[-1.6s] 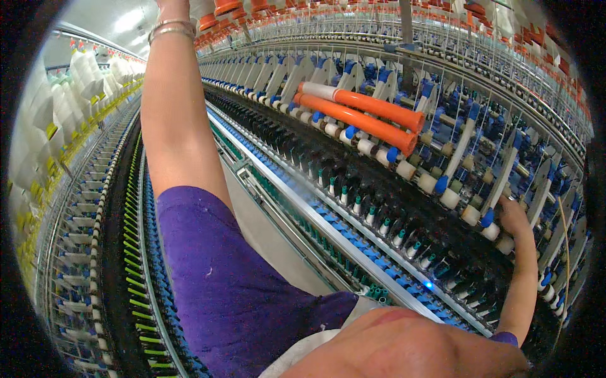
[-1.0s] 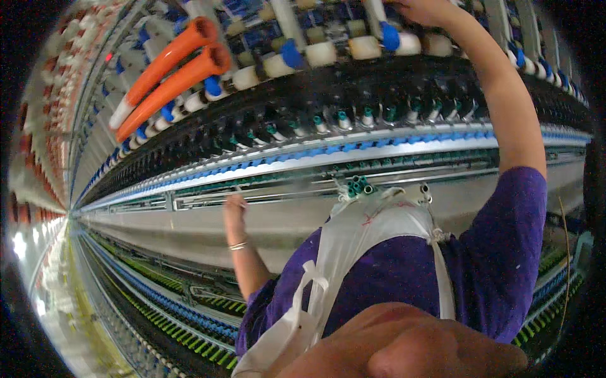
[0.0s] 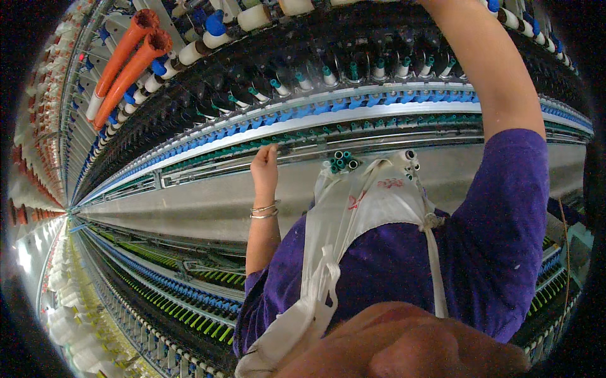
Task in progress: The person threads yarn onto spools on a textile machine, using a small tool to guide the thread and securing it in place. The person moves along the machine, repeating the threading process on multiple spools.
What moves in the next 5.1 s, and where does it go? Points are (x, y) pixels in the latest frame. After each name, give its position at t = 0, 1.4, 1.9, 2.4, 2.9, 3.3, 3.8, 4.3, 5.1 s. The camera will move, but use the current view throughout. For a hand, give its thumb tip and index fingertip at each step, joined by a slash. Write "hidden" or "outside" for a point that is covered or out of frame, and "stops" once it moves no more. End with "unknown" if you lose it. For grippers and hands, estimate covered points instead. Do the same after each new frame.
white yarn bobbin with green tube: hidden hidden hidden hidden (413, 180) (435, 163) (420, 117) (445, 215) (422, 194)
left hand: (274, 148)/(275, 145) (287, 143)/(288, 143) (339, 128)/(339, 124) (383, 148)/(387, 137) (407, 179)/(410, 175) (414, 180)/(416, 175) (375, 114)/(374, 93) (444, 223)/(446, 216) (352, 124)/(349, 122)

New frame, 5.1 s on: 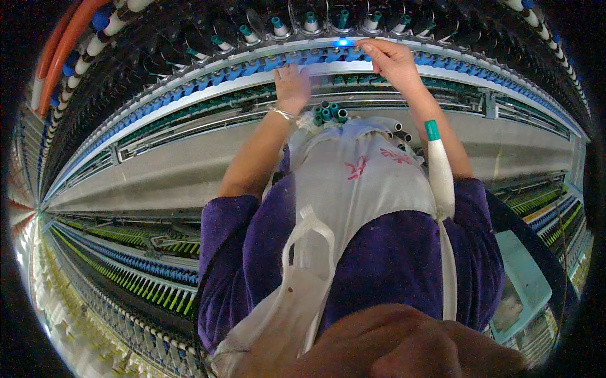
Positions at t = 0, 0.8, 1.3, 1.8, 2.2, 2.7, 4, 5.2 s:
left hand: (332, 78)/(328, 76) (329, 59)/(335, 61) (313, 51)/(317, 53) (279, 52)/(279, 54) (307, 31)/(305, 29) (259, 65)/(256, 67) (348, 5)/(354, 12) (358, 36)/(361, 35)
right hand: (365, 46)/(357, 44) (339, 28)/(345, 18) (350, 79)/(345, 77) (343, 53)/(339, 56) (329, 62)/(320, 64) (356, 48)/(357, 51) (375, 89)/(367, 86) (369, 42)/(364, 46)

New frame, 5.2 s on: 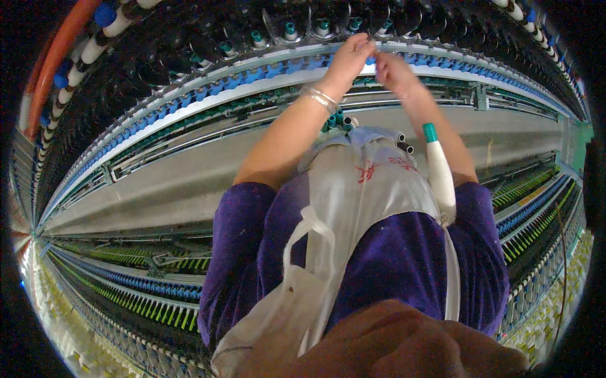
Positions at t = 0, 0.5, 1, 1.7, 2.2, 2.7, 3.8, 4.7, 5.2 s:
white yarn bobbin with green tube: (439, 174) (439, 174) (421, 162) (225, 179) (112, 199) (80, 223) (53, 222) (53, 218) (57, 217)
left hand: (369, 43)/(371, 41) (389, 106)/(391, 112) (378, 171)/(399, 161) (133, 237)/(144, 223) (82, 237)/(85, 230) (71, 249)/(71, 243) (48, 241)/(47, 236) (45, 228)/(46, 227) (46, 225)/(46, 224)
right hand: (377, 48)/(372, 51) outside outside (107, 190)/(107, 174) (99, 238)/(101, 235) (81, 249)/(82, 247) (32, 223)/(32, 221) unknown

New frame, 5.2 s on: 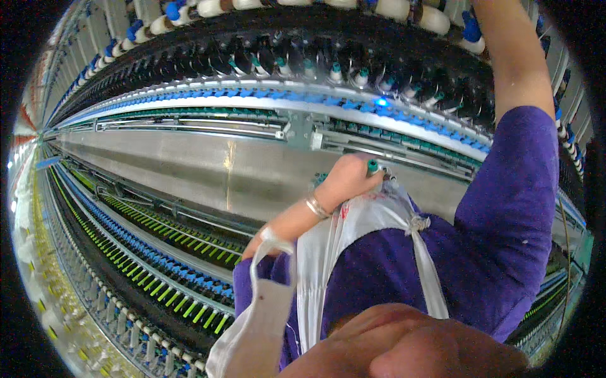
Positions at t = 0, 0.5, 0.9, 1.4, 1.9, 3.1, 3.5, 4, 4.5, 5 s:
white yarn bobbin with green tube: (375, 172) (388, 161) (392, 174) (389, 165) (403, 157) (396, 195) hidden hidden hidden hidden
white yarn bobbin with green tube: (386, 86) (386, 86) (386, 86) (386, 86) (386, 86) (387, 83) (387, 82) (378, 149) (372, 146) (373, 118)
left hand: (380, 174)/(371, 168) (387, 166)/(378, 160) (389, 177)/(388, 168) (382, 176)/(376, 163) (401, 171)/(395, 159) (395, 98)/(392, 82) (403, 74)/(398, 68) (402, 84)/(409, 102) (390, 92)/(403, 96) (367, 134)/(376, 93)

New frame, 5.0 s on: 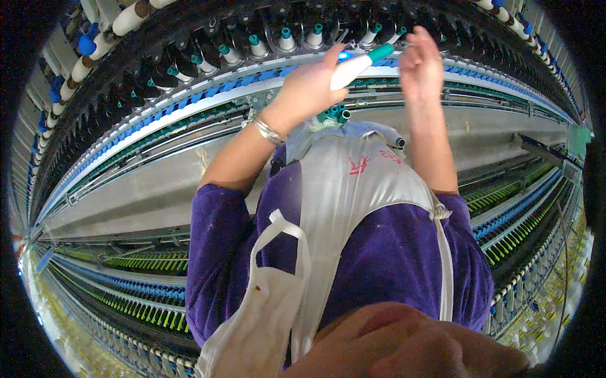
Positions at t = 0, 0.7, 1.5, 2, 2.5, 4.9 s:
white yarn bobbin with green tube: (345, 74) (334, 87) (207, 143) (196, 153) (186, 123) (325, 29)
left hand: (345, 92)/(339, 48) (351, 96)/(336, 87) (183, 121)/(192, 129) (178, 132)/(183, 137) (172, 100)/(175, 107) (321, 126)/(313, 120)
right hand: (418, 38)/(412, 27) (431, 29)/(424, 44) (342, 78)/(342, 80) (330, 80)/(328, 82) (343, 63)/(338, 41) (437, 15)/(425, 17)

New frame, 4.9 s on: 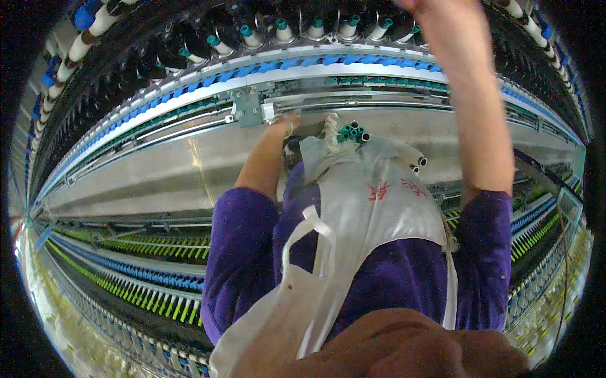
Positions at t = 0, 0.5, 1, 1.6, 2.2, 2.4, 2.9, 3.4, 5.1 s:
left hand: (301, 119)/(294, 112) (239, 189)/(236, 186) (217, 230)/(217, 230) (151, 226)/(151, 223) (166, 247)/(169, 247) (115, 232)/(116, 231) (109, 232)/(112, 231) (77, 231)/(78, 230) (53, 203)/(53, 203)

